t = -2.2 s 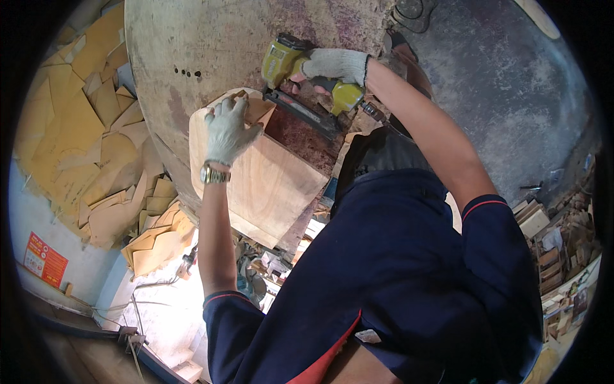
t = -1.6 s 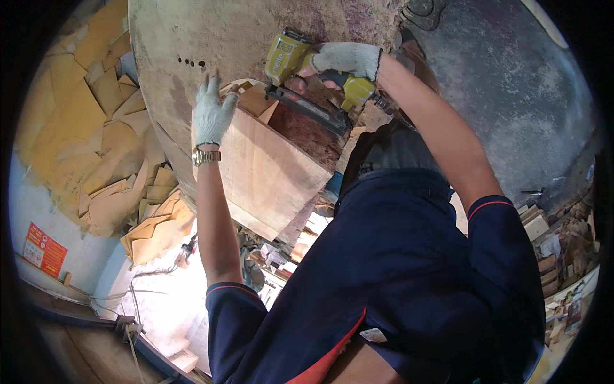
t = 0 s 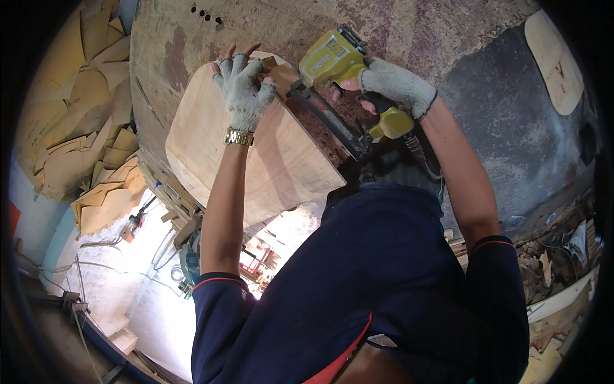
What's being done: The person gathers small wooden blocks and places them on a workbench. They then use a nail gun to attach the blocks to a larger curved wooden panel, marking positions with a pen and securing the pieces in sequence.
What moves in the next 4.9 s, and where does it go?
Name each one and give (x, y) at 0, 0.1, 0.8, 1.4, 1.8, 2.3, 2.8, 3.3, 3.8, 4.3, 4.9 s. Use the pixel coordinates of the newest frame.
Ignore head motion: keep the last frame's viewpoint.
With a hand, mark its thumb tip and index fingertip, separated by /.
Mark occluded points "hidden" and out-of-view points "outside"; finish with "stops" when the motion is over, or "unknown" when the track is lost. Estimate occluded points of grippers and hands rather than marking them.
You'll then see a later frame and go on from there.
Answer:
yellow pneumatic nail gun: (341, 75) (341, 78) (383, 56) (392, 23) (392, 23) (392, 23) (392, 23) (392, 23) (392, 23) (389, 18) (397, 17)
curved plywood panel assembly: (251, 149) (252, 152) (244, 148) (237, 152) (238, 149) (238, 149) (238, 149) (239, 147) (237, 151) (236, 155) (238, 158)
left hand: (269, 79)/(266, 73) (269, 80)/(265, 74) (267, 72)/(263, 56) (266, 56)/(241, 51) (248, 55)/(232, 57) (248, 60)/(231, 56) (249, 59)/(230, 57) (249, 59)/(231, 57) (250, 58)/(235, 57) (252, 53)/(238, 52) (252, 49)/(239, 47)
right hand: (342, 85)/(337, 84) (342, 85)/(337, 84) (378, 62)/(372, 57) (305, 94)/(291, 62) (300, 96)/(279, 69) (298, 95)/(279, 70) (299, 96)/(281, 69) (298, 94)/(280, 69) (303, 79)/(291, 53) (386, 24)/(395, 13) (398, 27)/(404, 16)

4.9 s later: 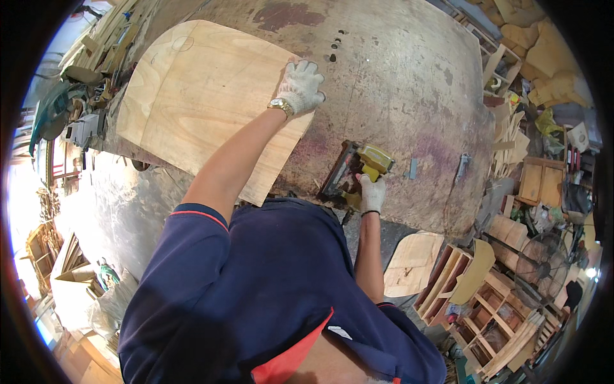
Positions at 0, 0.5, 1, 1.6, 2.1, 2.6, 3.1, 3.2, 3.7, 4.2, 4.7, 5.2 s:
yellow pneumatic nail gun: (366, 169) (353, 166) (377, 165) (346, 128) (346, 129) (343, 99) (326, 103) (325, 103) (324, 104) (322, 110) (320, 112) (316, 118)
curved plywood panel assembly: (213, 104) (213, 104) (218, 103) (225, 112) stops
left hand: (320, 92)/(318, 80) (321, 91)/(321, 75) (300, 141)/(281, 122) (294, 135)/(278, 119) (294, 136)/(280, 119) (295, 133)/(281, 117) (297, 131)/(282, 114) (296, 131)/(282, 113) (298, 130)/(282, 113) (299, 129)/(283, 114) (292, 133)/(281, 113) (290, 133)/(282, 112)
right hand: (360, 172)/(368, 172) (347, 172)/(353, 165) (374, 175)/(379, 160) (345, 139)/(344, 125) (343, 138)/(343, 127) (342, 107)/(340, 87) (331, 107)/(327, 91) (331, 108)/(327, 91) (330, 109)/(328, 90) (328, 115)/(325, 96) (327, 116)/(324, 97) (323, 121)/(320, 100)

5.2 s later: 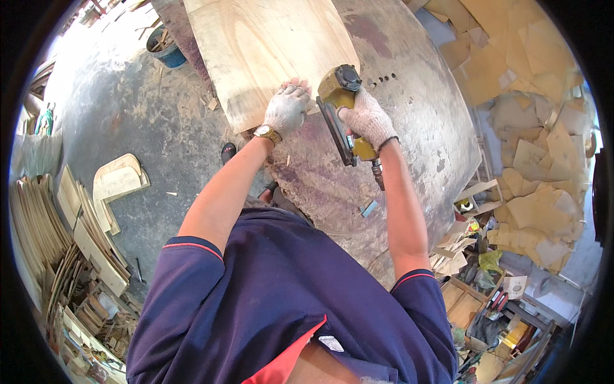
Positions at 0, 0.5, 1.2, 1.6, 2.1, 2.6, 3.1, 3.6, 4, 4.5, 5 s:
yellow pneumatic nail gun: (342, 103) (341, 103) (347, 167) (331, 186) (331, 186) (331, 186) (331, 186) (331, 186) (331, 186) (338, 183) (345, 178)
curved plywood panel assembly: (271, 46) (271, 47) (271, 38) (270, 38) (248, 59) (240, 60) (241, 52) (305, 49) (336, 47) stops
left hand: (300, 107)/(308, 88) (301, 109)/(308, 90) (276, 107)/(263, 97) (229, 88)/(233, 93) (193, 128)/(198, 131) (184, 137)/(182, 151) (170, 143)/(173, 162) outside (308, 103)/(321, 81) (321, 103)/(330, 83) (326, 102)/(333, 86)
right hand: (342, 111)/(350, 98) (340, 113)/(347, 99) (342, 180)/(363, 164) (350, 144)/(369, 138) (321, 56)/(331, 62) (298, 27)/(311, 26) outside (397, 82)/(399, 98) (394, 148)/(395, 163) (319, 196)/(336, 193) (333, 183)/(347, 179)

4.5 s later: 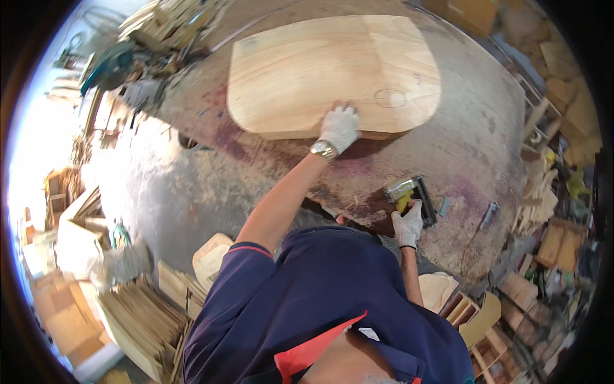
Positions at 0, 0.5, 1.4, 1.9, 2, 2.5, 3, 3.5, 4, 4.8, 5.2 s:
yellow pneumatic nail gun: (407, 196) (410, 192) (416, 154) (409, 134) (409, 133) (414, 135) (328, 160) (347, 155) (392, 137) (377, 129) (353, 133)
curved plywood panel assembly: (334, 77) (334, 76) (334, 81) (334, 80) (333, 80) (326, 76) (319, 77) stops
left hand: (357, 134)/(354, 111) (360, 130)/(358, 112) (365, 134)/(366, 113) (366, 129)/(368, 112) (367, 129)/(367, 112) (354, 145)/(356, 125) (272, 137)/(278, 113) stops
right hand: (396, 212)/(410, 203) (402, 199)/(414, 188) (417, 158)/(425, 150) (413, 138)/(417, 130) (413, 138)/(417, 130) (418, 141)/(419, 135) (333, 171)/(347, 148) (348, 163)/(370, 155) (401, 144)/(407, 132) (386, 139)/(392, 130) (365, 142)/(370, 129)

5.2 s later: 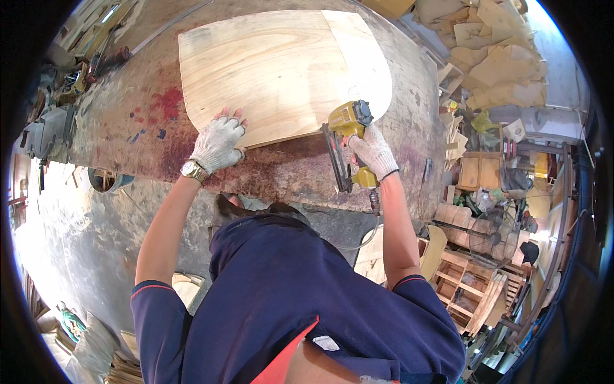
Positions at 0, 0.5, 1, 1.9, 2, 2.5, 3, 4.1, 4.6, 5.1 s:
yellow pneumatic nail gun: (349, 132) (342, 130) (319, 137) (304, 135) (297, 138) (289, 141) (280, 144) (352, 180) (363, 168) (294, 113)
curved plywood panel assembly: (285, 75) (280, 75) (278, 74) (276, 75) (276, 74) (275, 74) (273, 77) (281, 77) (269, 78) (244, 91)
left hand: (239, 150)/(243, 121) (240, 151)/(245, 121) (244, 150)/(247, 121) (241, 150)/(249, 121) (242, 147)/(248, 123) (244, 149)/(249, 122) (239, 152)/(247, 127) (236, 153)/(243, 132) (240, 147)/(229, 142) (220, 152)/(207, 142)
right hand: (352, 138)/(349, 124) (344, 139)/(341, 126) (318, 143)/(323, 131) (303, 143)/(306, 130) (293, 149)/(301, 134) (287, 148)/(295, 134) (277, 155)/(287, 137) (345, 183)/(353, 170) (353, 175)/(357, 160) (288, 127)/(285, 113)

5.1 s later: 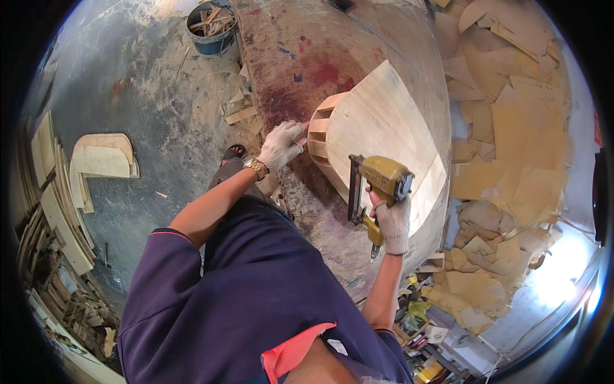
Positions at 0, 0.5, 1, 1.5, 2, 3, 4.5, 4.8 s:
yellow pneumatic nail gun: (382, 190) (364, 142) (365, 143) (363, 147) (363, 191) (348, 186) (350, 175) (350, 173)
left hand: (305, 141)/(308, 125) (303, 148)/(317, 125) (302, 148)/(316, 125) (297, 141)/(301, 126) (313, 143)/(339, 137) (314, 140)/(330, 135) stops
right hand: (372, 193)/(375, 182) (357, 147)/(364, 139) (360, 150)/(365, 143) (356, 154)/(361, 144) (353, 190)/(355, 189) (340, 186)/(347, 184) (343, 177)/(342, 179) (341, 177)/(345, 178)

